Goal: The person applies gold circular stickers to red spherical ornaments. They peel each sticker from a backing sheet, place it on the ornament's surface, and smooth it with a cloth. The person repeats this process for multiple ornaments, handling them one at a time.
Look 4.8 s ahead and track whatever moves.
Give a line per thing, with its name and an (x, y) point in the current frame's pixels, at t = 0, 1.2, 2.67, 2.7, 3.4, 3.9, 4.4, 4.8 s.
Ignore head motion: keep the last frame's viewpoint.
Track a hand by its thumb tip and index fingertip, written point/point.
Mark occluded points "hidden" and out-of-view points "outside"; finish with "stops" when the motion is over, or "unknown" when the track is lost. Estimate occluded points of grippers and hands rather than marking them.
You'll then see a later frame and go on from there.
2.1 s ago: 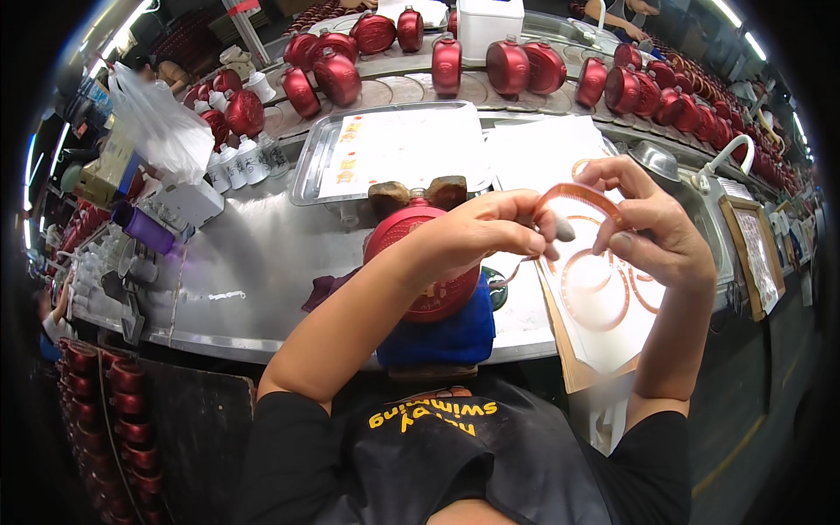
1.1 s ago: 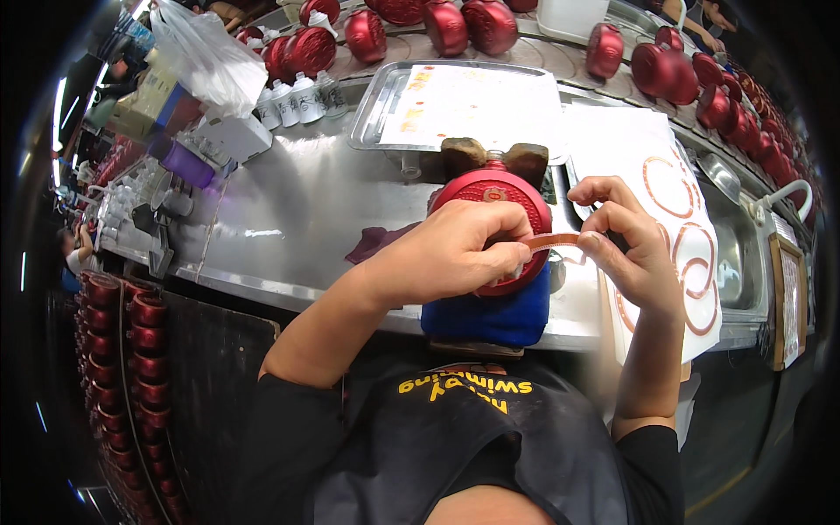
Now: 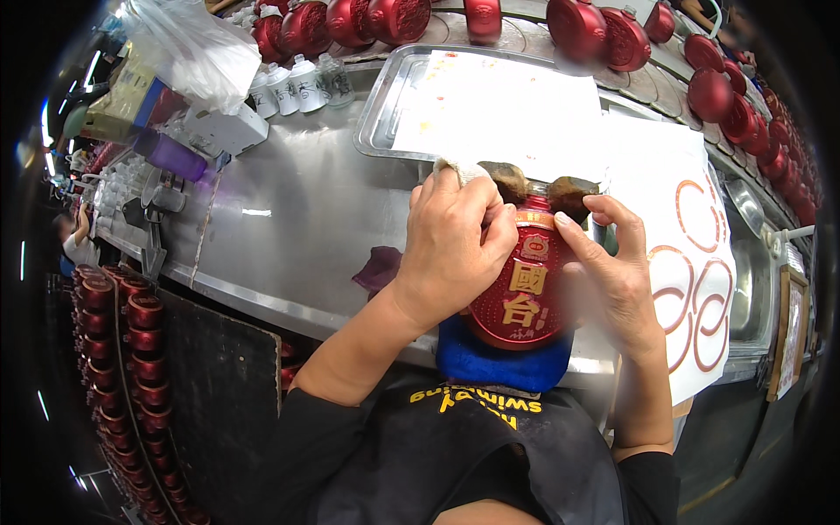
gold ring-shaped sticker: (533, 218) (534, 219) (509, 221) (507, 222) (507, 221) (506, 221) (514, 219) (558, 227)
left hand: (505, 213)/(491, 217) (518, 213)/(493, 199) (484, 236)/(488, 210) (485, 245)/(489, 212) (479, 284)/(479, 212) (482, 294)/(477, 219) (490, 339)/(480, 249) (532, 288)/(539, 208)
right hand: (566, 260)/(559, 218) (559, 267)/(556, 224) (553, 260)/(540, 214) (553, 260)/(540, 214) (552, 255)/(544, 211) (554, 254)/(544, 211) (555, 261)/(551, 206) (570, 283)/(577, 230)

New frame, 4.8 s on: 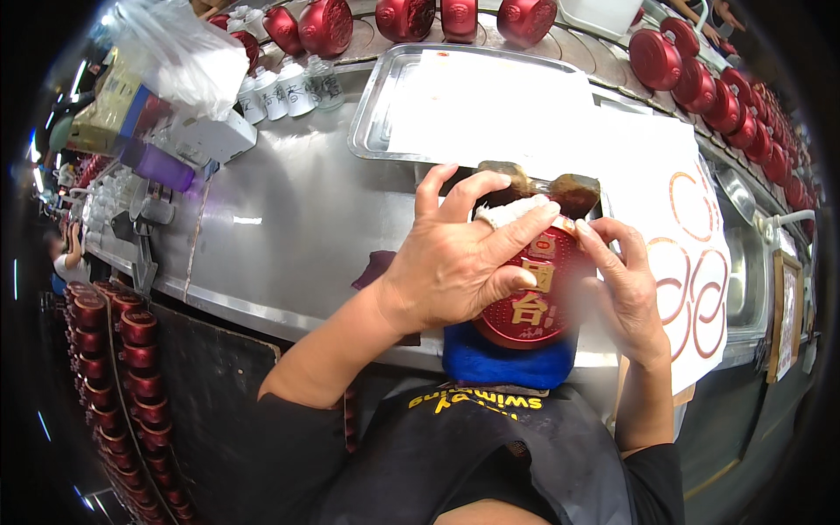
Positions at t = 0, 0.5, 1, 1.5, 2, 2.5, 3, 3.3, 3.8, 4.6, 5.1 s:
gold ring-shaped sticker: (562, 224) (576, 239) (585, 252) (567, 230) (582, 257) (581, 296) (539, 211) stops
left hand: (541, 287)/(542, 207) (558, 280)/(560, 220) (563, 285)/(568, 223) (575, 322)/(603, 243) (566, 295)/(578, 232) (576, 320)/(606, 261) (557, 349)/(565, 319) (555, 321)/(560, 308) (545, 324)/(549, 323) (545, 334)/(546, 320) (494, 334)/(510, 337)
right hand: (574, 279)/(579, 226) (591, 275)/(593, 243) (603, 303)/(607, 309) (594, 319)/(590, 328) (594, 318)/(588, 276) (594, 332)/(597, 289) (599, 317)/(592, 277) (598, 319)/(590, 278) (597, 314)/(586, 274) (577, 342)/(571, 309) (583, 345)/(567, 312)

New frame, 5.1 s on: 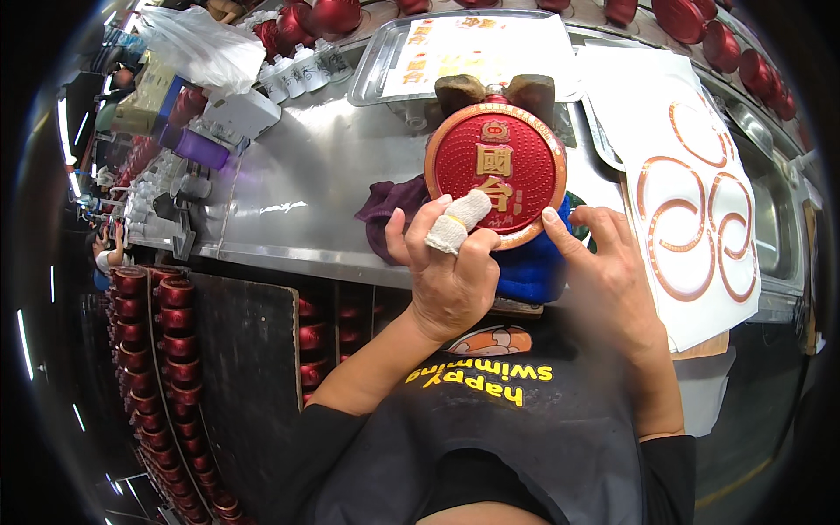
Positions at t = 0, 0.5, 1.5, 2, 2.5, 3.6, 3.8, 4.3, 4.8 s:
left hand: (477, 243)/(488, 239) (466, 236)/(450, 226) (476, 229)/(459, 227) (475, 224)/(455, 222) (474, 220)/(454, 222) unknown
right hand: (580, 261)/(547, 212) (570, 275)/(537, 226) (570, 278)/(533, 225) (571, 278)/(532, 225) (573, 278)/(534, 226) (557, 193)/(559, 164) (558, 187)/(554, 167) (531, 233)/(560, 164) (524, 232)/(558, 167)

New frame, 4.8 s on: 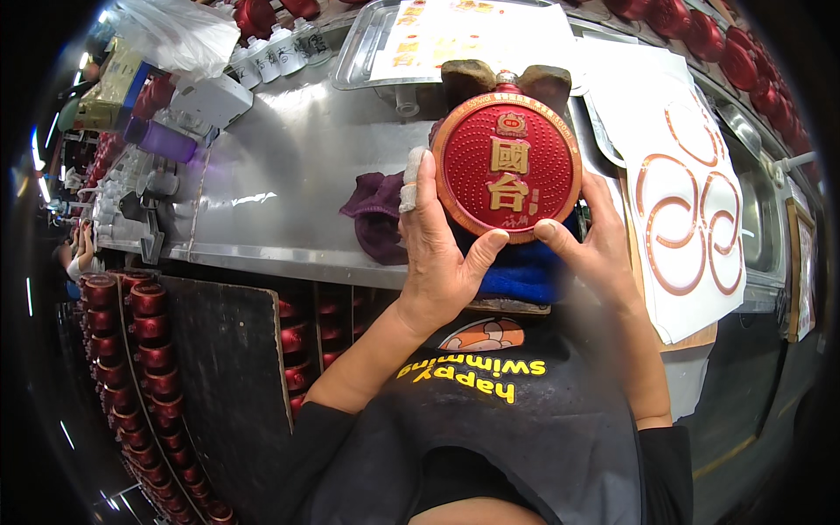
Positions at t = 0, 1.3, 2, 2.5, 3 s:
left hand: (510, 239)/(424, 157) (513, 240)/(423, 160) (517, 232)/(427, 154) (499, 220)/(429, 152) (457, 166)/(439, 128)

